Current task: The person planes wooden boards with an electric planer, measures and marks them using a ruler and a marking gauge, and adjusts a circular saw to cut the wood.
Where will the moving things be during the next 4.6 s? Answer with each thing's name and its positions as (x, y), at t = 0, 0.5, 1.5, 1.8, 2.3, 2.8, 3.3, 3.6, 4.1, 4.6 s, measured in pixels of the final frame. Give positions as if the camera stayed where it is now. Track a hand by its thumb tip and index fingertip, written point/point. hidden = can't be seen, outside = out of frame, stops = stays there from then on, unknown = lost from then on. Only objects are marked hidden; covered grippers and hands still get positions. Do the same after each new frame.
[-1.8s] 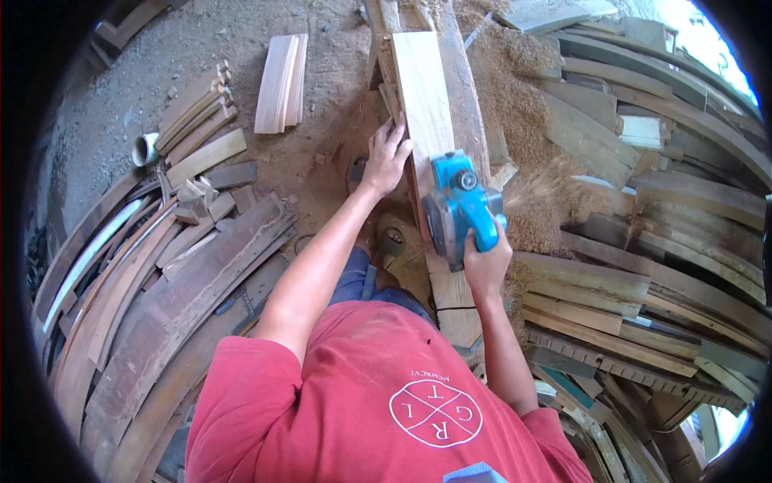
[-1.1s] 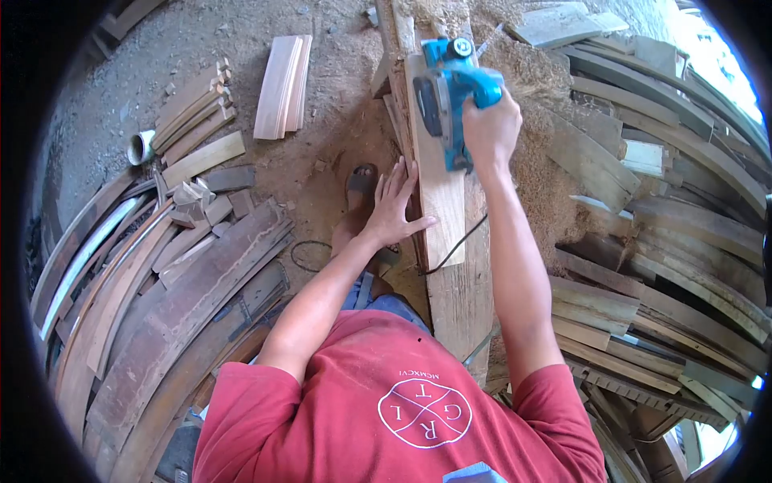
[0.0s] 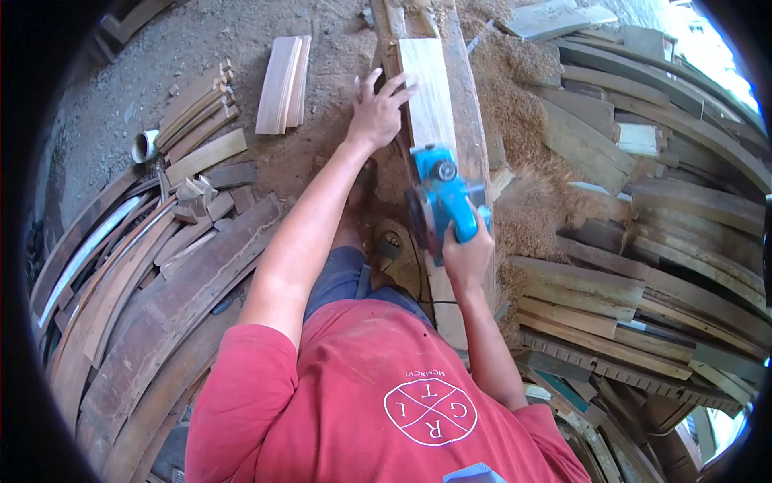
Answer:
blue electric planer: (444, 203) (428, 96) (456, 246) (448, 224) (392, 34) (457, 244) (425, 151) (393, 70) (419, 57) (504, 310)
pale wooden board: (429, 118) (429, 118) (440, 133) (442, 134) (417, 119) (417, 119) (417, 119) (417, 119) (417, 119) (472, 164)
left hand: (390, 106)/(416, 86) (292, 236)/(293, 216) (388, 89)/(425, 80) (383, 89)/(424, 81) (317, 158)/(324, 129) (300, 202)/(301, 181) (298, 232)/(299, 216) (290, 227)/(290, 212) (305, 162)/(310, 141) (479, 195)/(431, 147)
right hand: (451, 225)/(467, 199) (447, 114)/(460, 94) (459, 276)/(474, 249) (453, 253)/(466, 228) (415, 43)/(426, 36) (466, 279)/(477, 250) (447, 172)/(459, 146) (428, 79)/(438, 66) (425, 81)/(432, 79) (495, 311)/(504, 307)

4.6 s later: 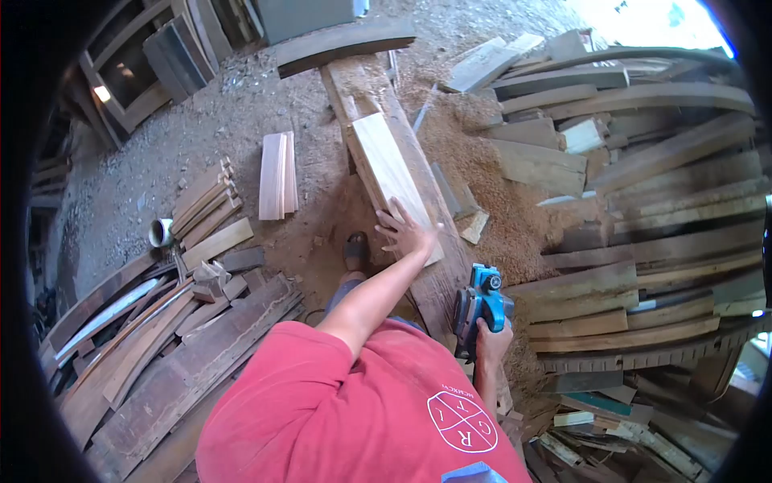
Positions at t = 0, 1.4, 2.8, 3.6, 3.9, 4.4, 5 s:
blue electric planer: (481, 309) (471, 311) (512, 407) (512, 407) (512, 407) (512, 407) (461, 303)
pale wooden board: (394, 181) (384, 203) (395, 212) (365, 256) (397, 240) (394, 188) (398, 186)
left hand: (441, 227)/(393, 198) (373, 199)/(395, 204) (388, 221)/(381, 210) (367, 270)/(402, 220) (316, 194)/(296, 162) (358, 248)/(349, 230) (418, 282)/(425, 254)
right hand: (480, 319)/(489, 314) (461, 302)/(469, 294) (427, 298)/(435, 265) (459, 320)/(451, 280) (431, 312)/(430, 274) (399, 269)/(420, 237) (465, 309)/(481, 302)

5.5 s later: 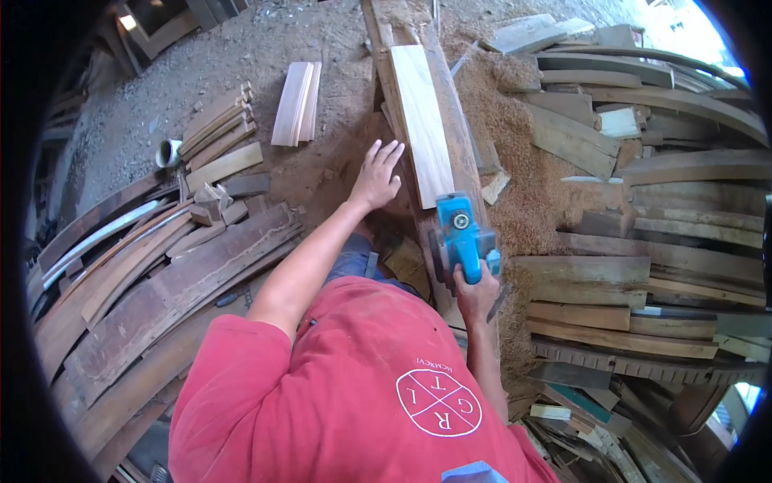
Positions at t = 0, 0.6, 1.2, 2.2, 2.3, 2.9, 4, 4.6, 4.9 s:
blue electric planer: (462, 242) (423, 167) (387, 49) (415, 126) (429, 195) (405, 96) (380, 27) (431, 132) (420, 87)
pale wooden board: (423, 124) (423, 124) (423, 124) (423, 124) (433, 135) (414, 82) (414, 82) (415, 97) (413, 77)
left hand: (397, 178)/(400, 145) (323, 207)/(313, 191) (313, 191)/(302, 181) (379, 85)/(399, 71) (387, 91)/(409, 80) (358, 136)/(366, 110) (384, 169)/(393, 142) (392, 162)/(404, 133) (405, 179)/(403, 138)
right hand: (458, 263)/(470, 264) (436, 211)/(447, 190) (422, 113)/(432, 100) (437, 176)/(446, 152) (442, 242)/(453, 211) (429, 155)/(438, 127) (425, 64)/(432, 62) (448, 181)/(459, 157) (442, 140)/(453, 121)

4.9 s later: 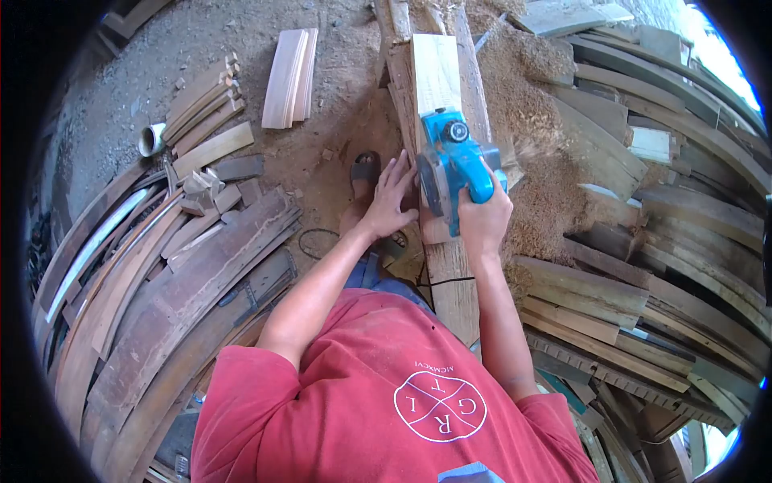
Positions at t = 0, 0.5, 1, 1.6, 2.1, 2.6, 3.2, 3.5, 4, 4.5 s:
blue electric planer: (456, 167) (452, 107) (449, 39) (494, 252) (476, 272) (476, 262) (474, 260) (474, 271) (469, 283) (469, 283)
pale wooden board: (438, 97) (435, 161) (433, 129) (438, 132) (454, 223) (451, 226) (459, 205) (443, 231) (486, 297) (508, 295)
left hand: (416, 210)/(417, 162) (430, 222)/(416, 161) (428, 222)/(415, 161) (454, 218)/(429, 161) (449, 247)/(438, 182) (429, 202)/(460, 208) (435, 177)/(471, 180) (437, 218)/(446, 200) (453, 217)/(489, 210) (477, 222)/(507, 215)
right hand: (466, 187)/(481, 161) (467, 111)/(480, 95) (465, 23)/(475, 21) (495, 274)/(503, 272) (475, 300)/(486, 298) (471, 291)/(481, 292) (469, 292)/(479, 292) (479, 302)/(510, 295) (480, 341)/(511, 334) (491, 336)/(516, 333)

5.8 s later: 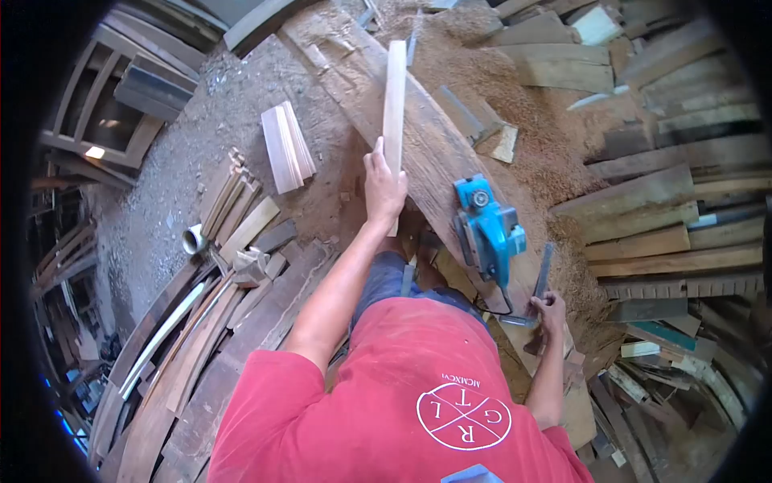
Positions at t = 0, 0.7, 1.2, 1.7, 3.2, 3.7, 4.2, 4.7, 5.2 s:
blue electric planer: (486, 232) (486, 232) (486, 232) (486, 232) (486, 232) (484, 222) (478, 229) (441, 207) (406, 159)
pale wooden board: (394, 127) (397, 120) (396, 130) (396, 137) (383, 131) (382, 121) (388, 126) (378, 110) (378, 110)
steel try square ruler: (542, 280) (441, 119) (424, 123) (423, 125) (551, 261) (548, 263) (548, 263) (548, 263) hidden
left hand: (397, 173)/(375, 140) (407, 153)/(383, 124) (405, 154)/(385, 125) (405, 154)/(384, 125) (416, 166)/(384, 136) (420, 133)/(380, 122) (392, 140)/(359, 130) (338, 133)/(360, 131) (372, 179)/(364, 155)
right hand: (533, 299)/(542, 298) (468, 117)/(472, 115) (444, 119)/(454, 118) (444, 119)/(454, 119) (551, 278)/(548, 280) (482, 252)/(500, 238) (480, 257)/(493, 258) (446, 224)/(444, 194) (407, 163)/(405, 140)

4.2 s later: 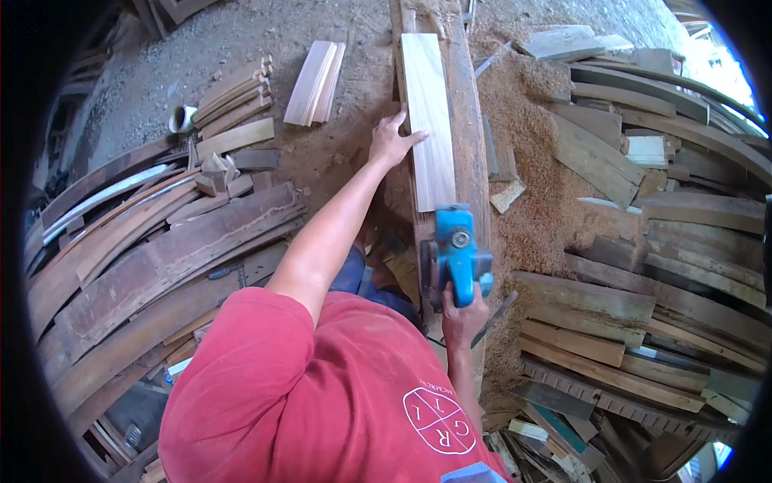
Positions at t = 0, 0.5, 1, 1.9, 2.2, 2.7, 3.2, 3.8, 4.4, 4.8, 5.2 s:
blue electric planer: (456, 256) (434, 217) (429, 157) (420, 61) (419, 38) (460, 198) (457, 187) (443, 109) (439, 37) (451, 119) (457, 251)
pale wooden board: (429, 121) (430, 103) (430, 103) (427, 130) (424, 108) (427, 110) (429, 111) (430, 130) (441, 132) (438, 125) (438, 125)
left hand: (427, 135)/(402, 108) (386, 99)/(402, 109) (386, 158)/(391, 132) (398, 183)/(413, 154) (396, 174)/(409, 151) (398, 209)/(400, 212) (407, 199)/(411, 158) (424, 202)/(411, 161) (416, 209)/(399, 182) (399, 120)/(399, 102) (474, 225)/(440, 241)
right hand: (451, 282)/(460, 289) (436, 237)/(450, 209) (435, 163)/(445, 143) (424, 45)/(432, 37) (420, 11)/(431, 7) (468, 208)/(481, 185) (466, 200)/(477, 177) (455, 102)/(463, 88) (442, 17)/(456, 14) (445, 115)/(463, 101) (446, 272)/(466, 248)

